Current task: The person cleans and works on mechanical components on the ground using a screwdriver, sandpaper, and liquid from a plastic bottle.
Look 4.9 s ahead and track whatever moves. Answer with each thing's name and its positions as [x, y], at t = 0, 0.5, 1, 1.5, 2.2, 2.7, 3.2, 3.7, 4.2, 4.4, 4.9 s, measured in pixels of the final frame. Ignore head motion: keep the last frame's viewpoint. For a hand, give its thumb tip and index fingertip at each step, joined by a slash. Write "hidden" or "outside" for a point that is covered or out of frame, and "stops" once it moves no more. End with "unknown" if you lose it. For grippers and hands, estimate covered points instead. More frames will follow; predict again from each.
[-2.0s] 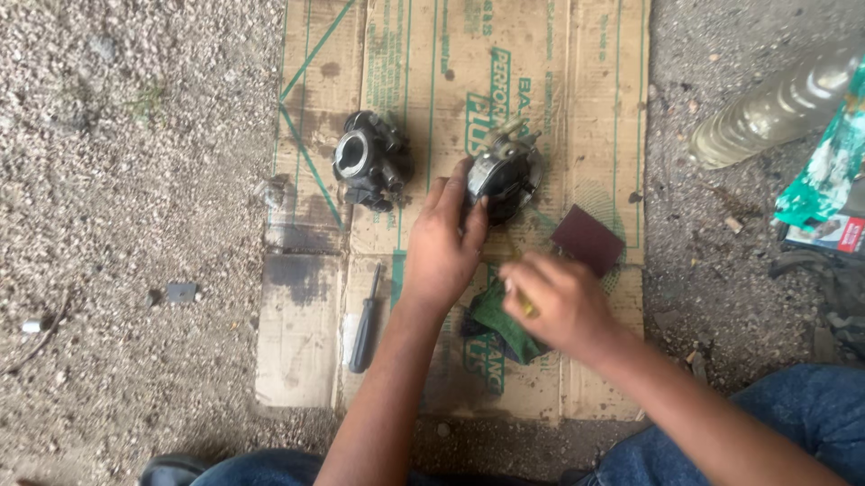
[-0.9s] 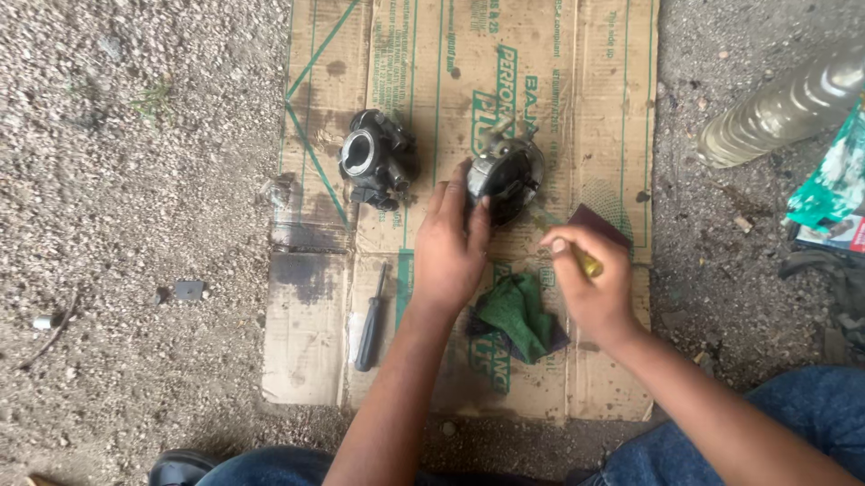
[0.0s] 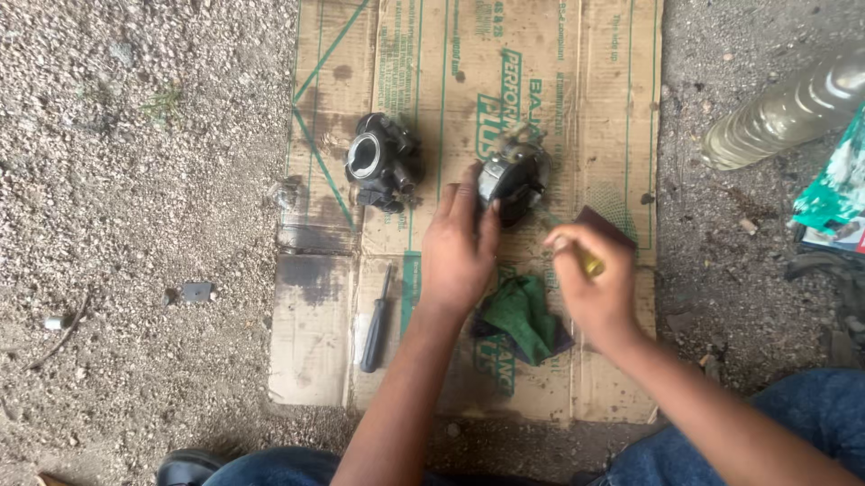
yellow-handled screwdriver: [573, 250] [579, 244] [567, 255] [555, 279] [577, 251] [582, 250] [584, 240] [587, 241] [583, 239] stops
right hand: [558, 243]/[545, 247] [562, 238]/[548, 244] [551, 254]/[541, 263] [536, 271]/[528, 281] [562, 251]/[552, 255] [569, 244]/[557, 256] [575, 241]/[563, 251] [577, 238]/[564, 247] [571, 238]/[560, 244] stops

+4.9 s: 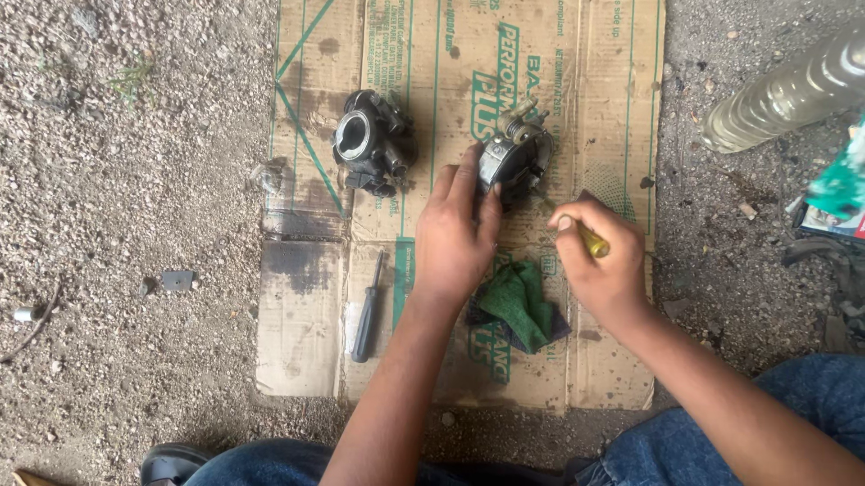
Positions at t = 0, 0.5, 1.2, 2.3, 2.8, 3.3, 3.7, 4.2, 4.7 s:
yellow-handled screwdriver: [576, 228] [598, 216] [581, 211] [573, 218] [556, 226] [557, 227] [560, 228] [567, 224] [590, 211]
right hand: [564, 224]/[554, 227] [586, 213]/[571, 222] [574, 211]/[572, 206] [563, 218]/[564, 212] [552, 225]/[554, 215] [552, 225]/[553, 219] [557, 223]/[558, 219] [560, 220]/[562, 220] [576, 207]/[571, 210]

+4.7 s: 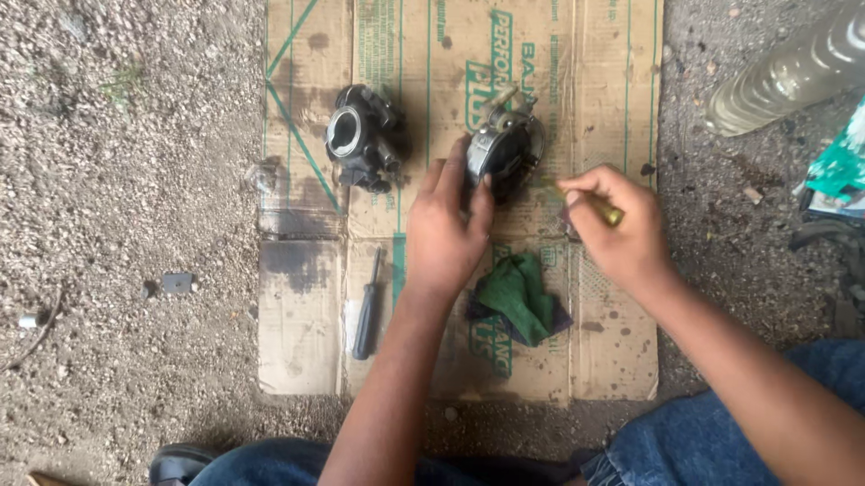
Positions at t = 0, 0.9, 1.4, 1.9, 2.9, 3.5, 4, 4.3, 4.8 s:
yellow-handled screwdriver: [587, 201] [575, 208] [572, 210] [575, 211] [576, 216] [570, 225] [577, 227] [574, 225] [588, 201]
left hand: [481, 185]/[463, 137] [488, 207]/[454, 171] [487, 202]/[461, 157] [493, 197]/[466, 168] [496, 201]/[463, 167] [496, 200]/[467, 177] stops
right hand: [572, 198]/[567, 201] [562, 205]/[560, 207] [560, 209]/[557, 215] [565, 210]/[556, 209] [566, 215]/[559, 218] [560, 229]/[556, 234] [563, 217]/[562, 225] [563, 226]/[560, 230] [580, 197]/[574, 201]

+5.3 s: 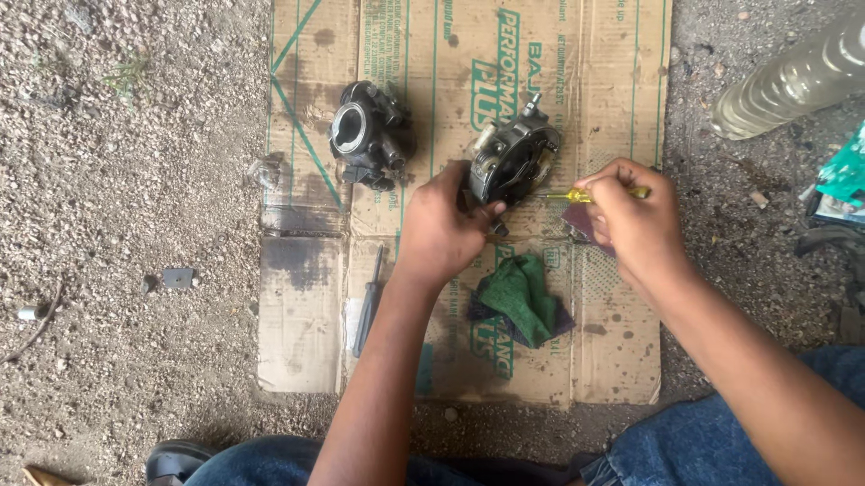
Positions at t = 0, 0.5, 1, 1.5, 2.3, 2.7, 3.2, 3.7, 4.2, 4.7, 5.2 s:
yellow-handled screwdriver: [595, 196] [600, 196] [572, 224] [546, 245] [545, 250] [550, 246] [550, 245] [551, 246] [552, 243] [556, 239] [554, 246]
right hand: [594, 191]/[584, 196] [599, 194]/[594, 198] [561, 233]/[553, 220] [534, 254]/[542, 236] [527, 260]/[540, 243] [537, 254]/[547, 236] [537, 252]/[548, 234] [534, 258]/[545, 238] [535, 252]/[547, 234] [540, 244]/[550, 225] [538, 246]/[546, 231]

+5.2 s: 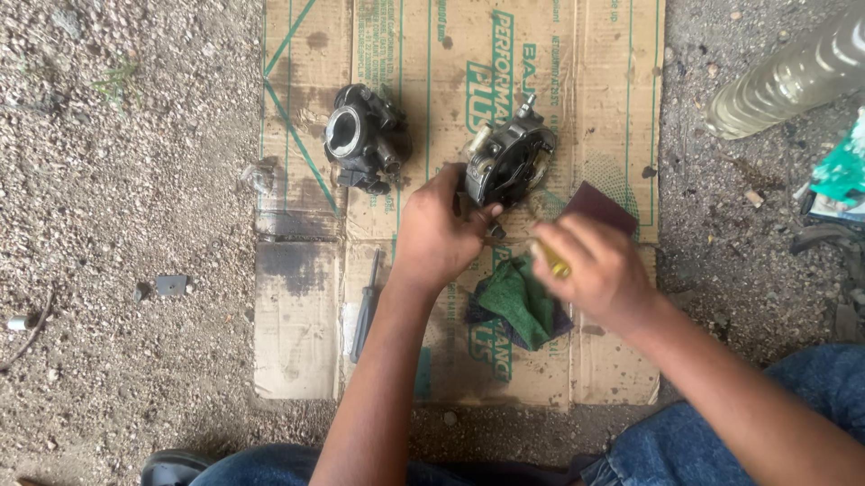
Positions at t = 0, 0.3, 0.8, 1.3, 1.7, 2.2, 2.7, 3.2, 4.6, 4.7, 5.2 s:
round metal carburetor bowl with dark interior: [508, 158] [510, 158] [511, 158] [509, 160] [511, 158] [513, 155] [514, 156] [498, 154] [581, 193] [572, 217] [501, 270]
yellow-handled screwdriver: [547, 248] [553, 242] [570, 225] [569, 223] [570, 228] [570, 236] [564, 238] [654, 146] hidden hidden outside
left hand: [499, 210]/[472, 181] [500, 209]/[469, 180] [499, 210]/[471, 185] [498, 212]/[473, 183] [502, 208]/[470, 172] [504, 206]/[472, 168] [505, 209]/[472, 181] [490, 186]/[470, 180] [558, 228]/[556, 209] [548, 252]/[545, 233] [481, 298]/[465, 275]
right hand: [532, 249]/[539, 234] [539, 246]/[546, 229] [554, 221]/[553, 215] [549, 216]/[548, 212] [553, 218]/[547, 212] [552, 226]/[547, 214] [544, 230]/[544, 222] [657, 149]/[645, 146] outside outside outside

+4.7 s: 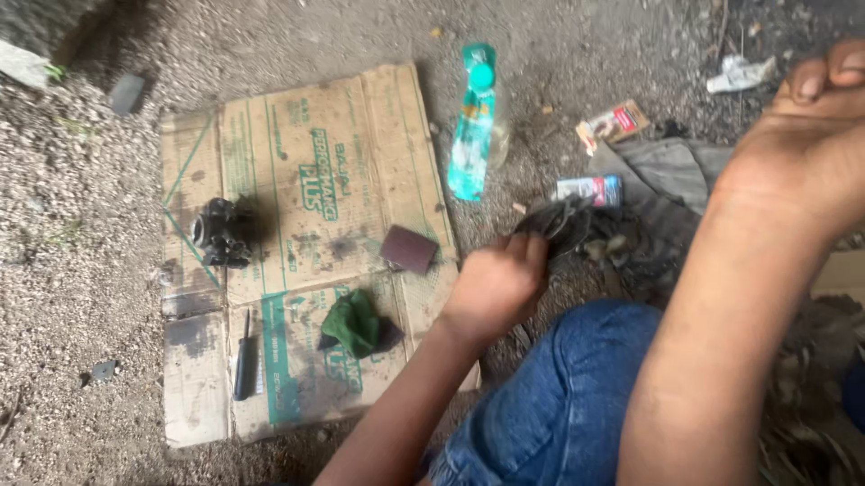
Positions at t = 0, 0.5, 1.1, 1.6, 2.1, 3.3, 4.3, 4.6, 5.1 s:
round metal carburetor bowl with dark interior: [557, 227] [492, 278] [429, 223] [480, 203] [475, 193] stops
yellow-handled screwdriver: hidden outside [507, 257] [535, 262] [531, 251] [526, 240] [533, 239] [538, 230] [549, 222]
left hand: [535, 260]/[532, 242] [472, 303]/[458, 283] [414, 245]/[393, 220] [469, 247]/[440, 209] [465, 241]/[441, 209] [470, 236]/[440, 200] [471, 238]/[439, 202] [470, 235]/[437, 199] [471, 235]/[436, 211]
right hand: outside/[843, 21] outside/[839, 57] [494, 266]/[484, 235] [525, 270]/[526, 255] [513, 250]/[514, 252] [514, 239]/[519, 240] [518, 240]/[523, 240] [522, 233]/[524, 234] [536, 223]/[539, 223]

